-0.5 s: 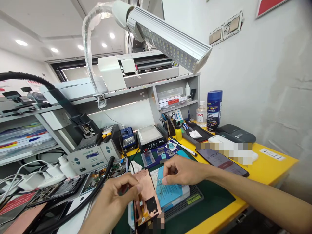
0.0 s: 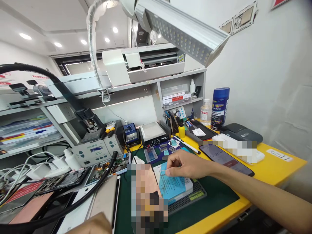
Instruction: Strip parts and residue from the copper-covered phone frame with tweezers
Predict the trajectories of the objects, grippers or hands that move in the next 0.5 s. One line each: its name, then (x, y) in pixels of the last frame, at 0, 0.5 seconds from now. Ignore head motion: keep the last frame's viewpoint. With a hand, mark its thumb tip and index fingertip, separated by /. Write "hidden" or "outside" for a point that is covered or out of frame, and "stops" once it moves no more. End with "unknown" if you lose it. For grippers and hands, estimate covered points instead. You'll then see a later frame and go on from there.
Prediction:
right hand: (166, 178)/(172, 176) (161, 174)/(171, 178)

